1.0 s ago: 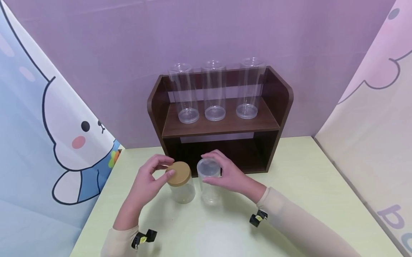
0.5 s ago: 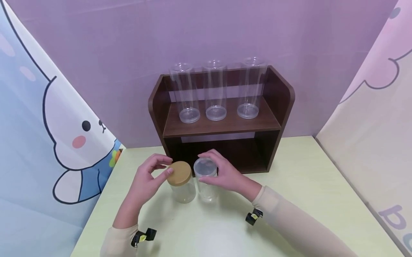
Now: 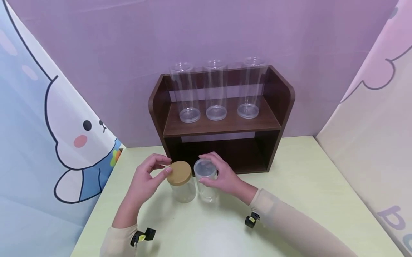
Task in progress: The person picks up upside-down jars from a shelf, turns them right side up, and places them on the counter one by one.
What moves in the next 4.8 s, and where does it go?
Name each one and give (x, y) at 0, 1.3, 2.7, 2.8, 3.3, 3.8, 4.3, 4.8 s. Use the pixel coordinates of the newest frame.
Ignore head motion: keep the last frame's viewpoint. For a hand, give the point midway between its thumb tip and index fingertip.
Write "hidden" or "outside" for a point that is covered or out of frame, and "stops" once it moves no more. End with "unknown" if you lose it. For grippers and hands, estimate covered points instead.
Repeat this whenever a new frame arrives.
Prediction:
left hand: (169, 165) (169, 165) (170, 166) (169, 166) (168, 167) (169, 167) (172, 164) (180, 147)
right hand: (198, 170) (227, 168) (286, 147) (287, 145) (282, 133) stops

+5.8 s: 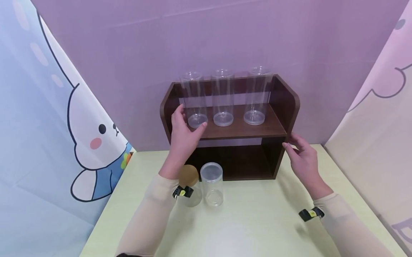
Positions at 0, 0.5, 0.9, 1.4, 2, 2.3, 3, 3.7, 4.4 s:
clear plastic jar with clear lid: (195, 100) (195, 100) (194, 99) (195, 100) (193, 104) (193, 110) (201, 125) (212, 140) (224, 161)
left hand: (192, 113) (193, 107) (194, 105) (195, 106) (195, 111) (195, 118) (204, 133) (215, 147) (226, 170)

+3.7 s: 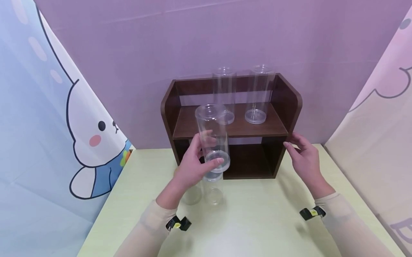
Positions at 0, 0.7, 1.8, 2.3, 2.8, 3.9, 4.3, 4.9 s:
clear plastic jar with clear lid: (214, 138) (226, 160) (231, 167) (236, 172) (241, 175) (243, 175) (240, 172) (236, 167)
left hand: (216, 146) (227, 169) (232, 177) (236, 180) (239, 186) (233, 187) (223, 183) (213, 172)
right hand: (285, 139) (285, 139) (272, 145) (251, 148) (239, 157) (251, 155) (260, 154) (260, 164)

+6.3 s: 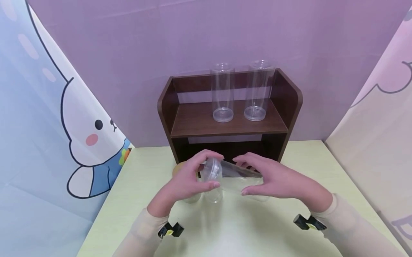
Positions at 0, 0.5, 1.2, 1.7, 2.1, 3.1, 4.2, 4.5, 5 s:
clear plastic jar with clear lid: (236, 178) (236, 181) (235, 181) (236, 179) (240, 176) (245, 177) (240, 174) (237, 174) (237, 176)
left hand: (221, 171) (222, 173) (225, 171) (216, 165) (201, 164) (173, 161) (171, 162) stops

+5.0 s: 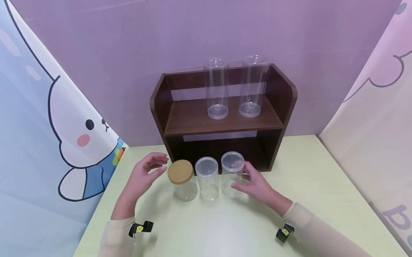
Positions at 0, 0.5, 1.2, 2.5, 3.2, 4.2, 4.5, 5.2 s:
left hand: (164, 162) (165, 161) (165, 162) (166, 162) (168, 162) (168, 163) (168, 163) (185, 154)
right hand: (232, 176) (232, 178) (233, 178) (261, 158) (269, 152) (280, 132) stops

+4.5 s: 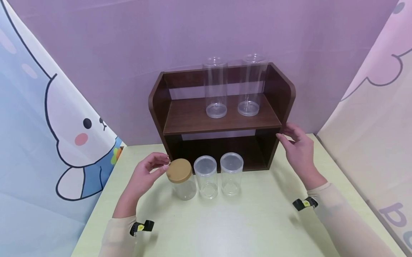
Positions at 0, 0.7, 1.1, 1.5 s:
left hand: (167, 162) (184, 153) (197, 127) (204, 104)

